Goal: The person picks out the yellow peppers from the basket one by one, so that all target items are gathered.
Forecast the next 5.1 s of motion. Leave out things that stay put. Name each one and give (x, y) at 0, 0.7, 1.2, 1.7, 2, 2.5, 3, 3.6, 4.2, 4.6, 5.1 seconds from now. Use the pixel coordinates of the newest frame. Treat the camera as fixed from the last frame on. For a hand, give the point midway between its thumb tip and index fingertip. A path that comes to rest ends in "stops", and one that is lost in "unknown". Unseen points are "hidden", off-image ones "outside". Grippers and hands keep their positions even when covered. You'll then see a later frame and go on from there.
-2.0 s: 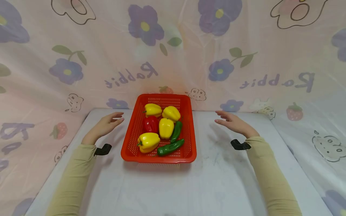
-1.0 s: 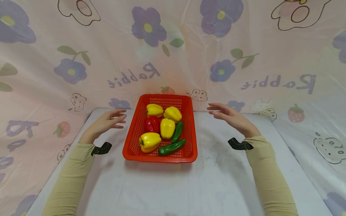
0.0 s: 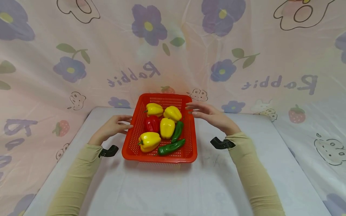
right hand: (191, 110) (175, 116) (166, 122) (159, 126) (155, 129) (152, 133) (149, 137) (148, 139) (147, 141) stops

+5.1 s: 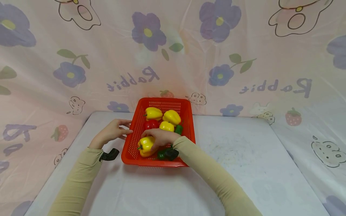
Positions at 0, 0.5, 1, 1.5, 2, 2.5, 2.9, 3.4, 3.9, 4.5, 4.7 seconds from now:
yellow bell pepper: (148, 146) (148, 147) (152, 140) (166, 121) (192, 109) (207, 112) (207, 119) (204, 122) stops
right hand: (146, 146) (147, 146) (152, 139) (168, 118) (199, 103) (216, 108) (214, 116) (212, 119) (212, 120) (216, 115) (217, 109)

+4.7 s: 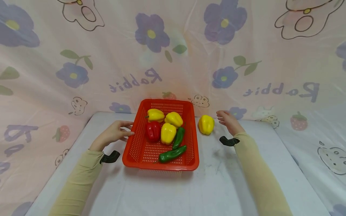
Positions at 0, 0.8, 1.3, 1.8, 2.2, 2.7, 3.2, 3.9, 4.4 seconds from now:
right hand: (219, 111) (199, 101) (184, 109) (177, 114) (175, 117) (174, 120) (173, 121) (172, 123) (169, 124)

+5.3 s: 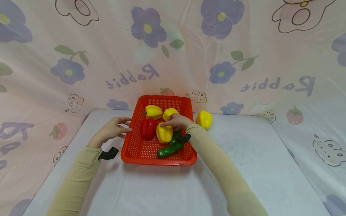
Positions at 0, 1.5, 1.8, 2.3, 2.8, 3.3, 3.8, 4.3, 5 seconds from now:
yellow bell pepper: (164, 133) (165, 133) (166, 131) (169, 126) (177, 118) (191, 112) (211, 110) (224, 114) (227, 124)
right hand: (165, 125) (166, 127) (167, 124) (170, 120) (180, 112) (196, 105) (217, 104) (230, 108) (232, 118)

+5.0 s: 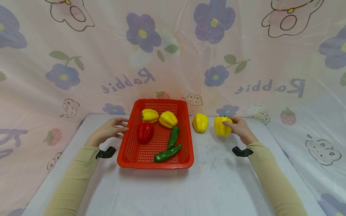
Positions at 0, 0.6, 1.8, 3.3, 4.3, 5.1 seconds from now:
right hand: (227, 120) (224, 121) (221, 118) (217, 97) (172, 104) (169, 105)

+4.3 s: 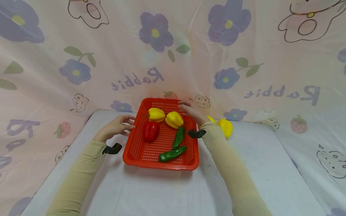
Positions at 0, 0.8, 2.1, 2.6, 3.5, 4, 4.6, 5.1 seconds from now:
right hand: (180, 104) (177, 106) (174, 110) (172, 115) (172, 118) (172, 118) (174, 112) (180, 110)

